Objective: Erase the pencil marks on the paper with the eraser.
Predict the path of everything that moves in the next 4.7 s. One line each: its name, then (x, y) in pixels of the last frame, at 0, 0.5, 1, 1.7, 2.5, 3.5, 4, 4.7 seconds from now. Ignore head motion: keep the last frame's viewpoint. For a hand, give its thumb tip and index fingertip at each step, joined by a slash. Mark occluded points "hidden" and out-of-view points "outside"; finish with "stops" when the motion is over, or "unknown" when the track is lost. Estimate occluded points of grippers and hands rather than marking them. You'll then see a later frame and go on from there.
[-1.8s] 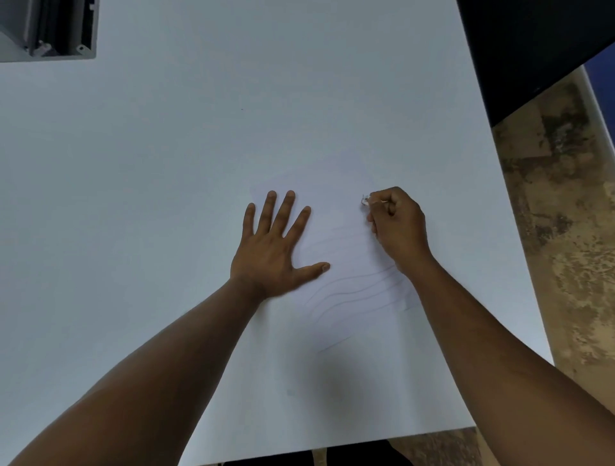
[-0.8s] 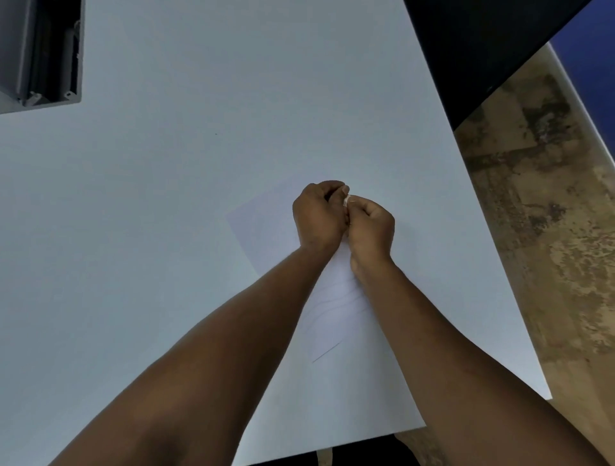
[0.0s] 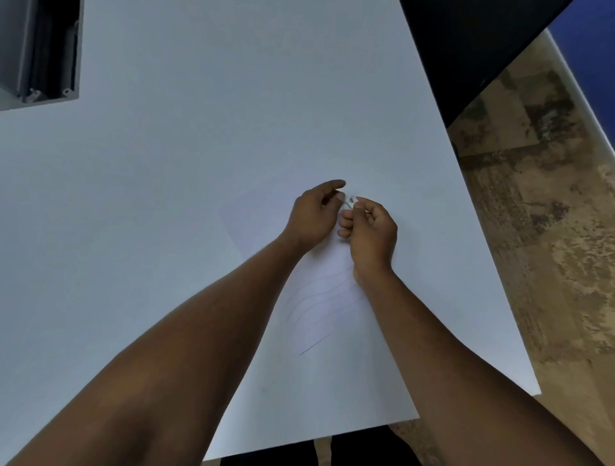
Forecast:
small white eraser: (351, 202) (359, 194) (332, 217) (264, 239) (283, 232) (277, 229) (284, 225) (250, 246)
white paper sheet with pencil lines: (307, 254) (307, 254) (305, 251) (258, 242) stops
left hand: (337, 196)/(343, 187) (337, 190)/(338, 176) (260, 221)/(263, 204) (250, 225)/(242, 198) (251, 225)/(242, 198) (263, 275)/(242, 217) stops
right hand: (361, 207)/(355, 202) (371, 199)/(365, 193) (338, 223)/(336, 215) (265, 236)/(269, 243) (281, 230)/(284, 230) (275, 227)/(279, 226) (281, 221)/(286, 223) (249, 243)/(255, 247)

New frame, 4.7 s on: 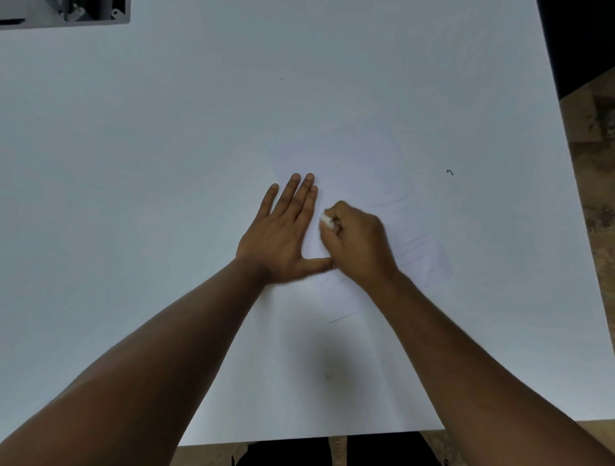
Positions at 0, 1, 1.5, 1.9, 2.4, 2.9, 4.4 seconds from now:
small white eraser: (328, 221) (359, 204) (415, 184) (345, 197) (396, 164) (399, 145) (320, 143)
right hand: (327, 218)/(333, 223) (362, 202)/(366, 207) (415, 185)/(418, 194) (348, 196)/(352, 198) (399, 163)/(403, 165) (407, 143)/(409, 148) (319, 141)/(319, 144)

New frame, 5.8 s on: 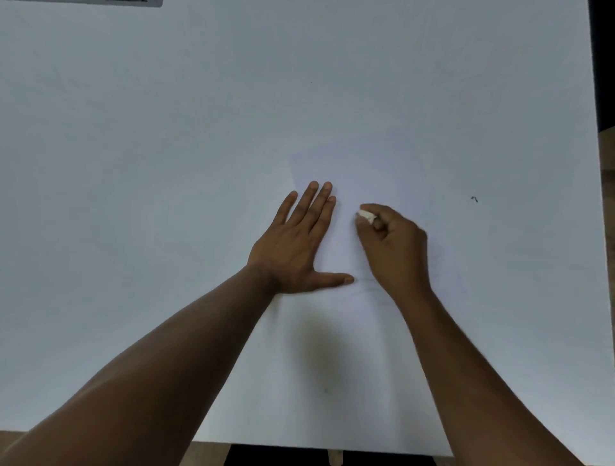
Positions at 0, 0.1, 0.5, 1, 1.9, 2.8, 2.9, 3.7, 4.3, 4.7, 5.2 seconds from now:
small white eraser: (366, 216) (350, 227) (334, 238) (331, 253) (335, 255) (339, 282) (330, 243) (331, 234) (336, 278) (338, 322) (342, 301)
left hand: (352, 273)/(330, 194) (354, 276)/(330, 194) (343, 295)/(332, 196) (338, 302)/(334, 195) (323, 187)/(310, 154) (315, 186)/(308, 155) (315, 185)/(308, 155) (314, 186)/(307, 157) (321, 190)/(307, 157) (327, 192)/(308, 157) (327, 192)/(308, 156)
right hand: (361, 215)/(360, 207) (344, 228)/(347, 217) (332, 233)/(333, 233) (330, 252)/(330, 246) (336, 255)/(331, 251) (342, 284)/(344, 286) (331, 243)/(335, 253) (330, 234)/(328, 233) (342, 280)/(338, 280) (359, 327)/(343, 324) (364, 309)/(347, 302)

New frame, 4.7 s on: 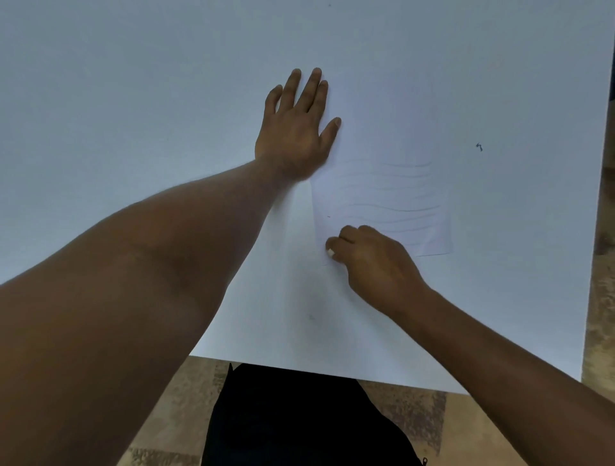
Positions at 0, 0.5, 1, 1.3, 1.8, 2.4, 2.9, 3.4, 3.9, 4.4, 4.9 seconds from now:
small white eraser: (331, 252) (336, 232) (334, 159) (347, 225) (342, 206) (348, 187) (329, 205) (378, 174) (373, 191) (336, 215) (336, 216)
white paper sheet with pencil lines: (380, 163) (380, 163) (380, 163) (380, 163) (380, 163) (380, 163) (380, 163) (380, 163) (387, 179) (390, 157) (387, 159)
left hand: (334, 120)/(317, 84) (333, 120)/(317, 83) (332, 119)/(318, 83) (332, 118)/(319, 81) (332, 118)/(318, 82) (332, 119)/(316, 82) (332, 120)/(318, 82) (333, 120)/(322, 81) (337, 129)/(333, 89) (337, 149)/(336, 112) (336, 150)/(335, 111)
right hand: (351, 258)/(335, 254) (358, 242)/(342, 233) (347, 164)/(340, 164) (362, 231)/(349, 227) (362, 212)/(351, 213) (367, 192)/(356, 191) (328, 207)/(326, 207) (375, 174)/(374, 163) (374, 195)/(366, 192) (337, 216)/(335, 211) (343, 215)/(335, 205)

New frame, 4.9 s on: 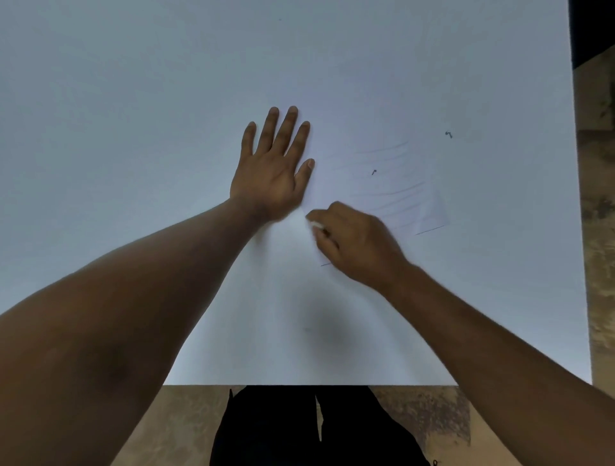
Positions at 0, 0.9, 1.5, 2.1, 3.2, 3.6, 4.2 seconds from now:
small white eraser: (315, 225) (381, 163) (328, 209) (347, 217) (316, 176) (376, 155) (394, 167)
white paper sheet with pencil lines: (359, 160) (356, 142) (355, 167) (359, 163) stops
left hand: (308, 159)/(301, 121) (307, 159)/(298, 118) (317, 168)/(314, 127) (318, 167)/(314, 125) (326, 209)/(314, 126) (333, 214)/(315, 126) (330, 177)/(307, 120)
right hand: (321, 223)/(313, 213) (383, 161)/(379, 153) (329, 207)/(326, 202) (351, 217)/(344, 206) (317, 174)/(314, 173) (378, 153)/(373, 156) (396, 167)/(393, 165)

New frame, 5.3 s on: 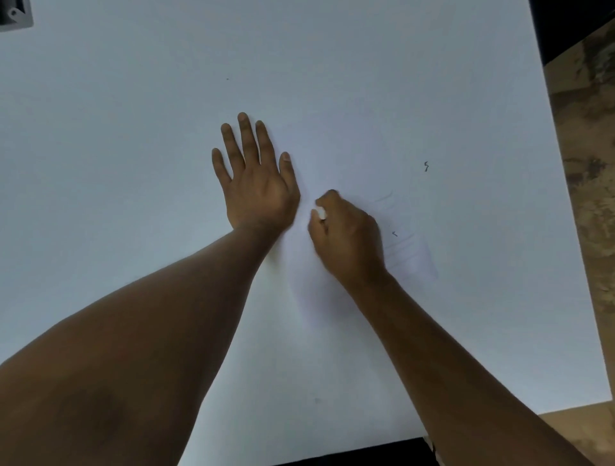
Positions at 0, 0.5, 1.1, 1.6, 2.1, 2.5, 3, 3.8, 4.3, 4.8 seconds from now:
small white eraser: (320, 212) (305, 216) (324, 210) (320, 224) (337, 224) (408, 191) (373, 206) (383, 197) (416, 186) (309, 228)
left hand: (280, 155)/(250, 123) (282, 155)/(255, 121) (281, 156)/(256, 123) (282, 157)/(256, 123) (282, 155)/(256, 123) (282, 156)/(257, 123) (281, 156)/(258, 123) (283, 156)/(260, 123) stops
right hand: (318, 208)/(322, 212) (302, 212)/(307, 218) (324, 204)/(328, 206) (321, 218)/(324, 224) (338, 217)/(338, 220) (407, 186)/(407, 190) (372, 202)/(375, 214) (388, 191)/(388, 201) (416, 183)/(416, 190) (312, 231)/(311, 221)

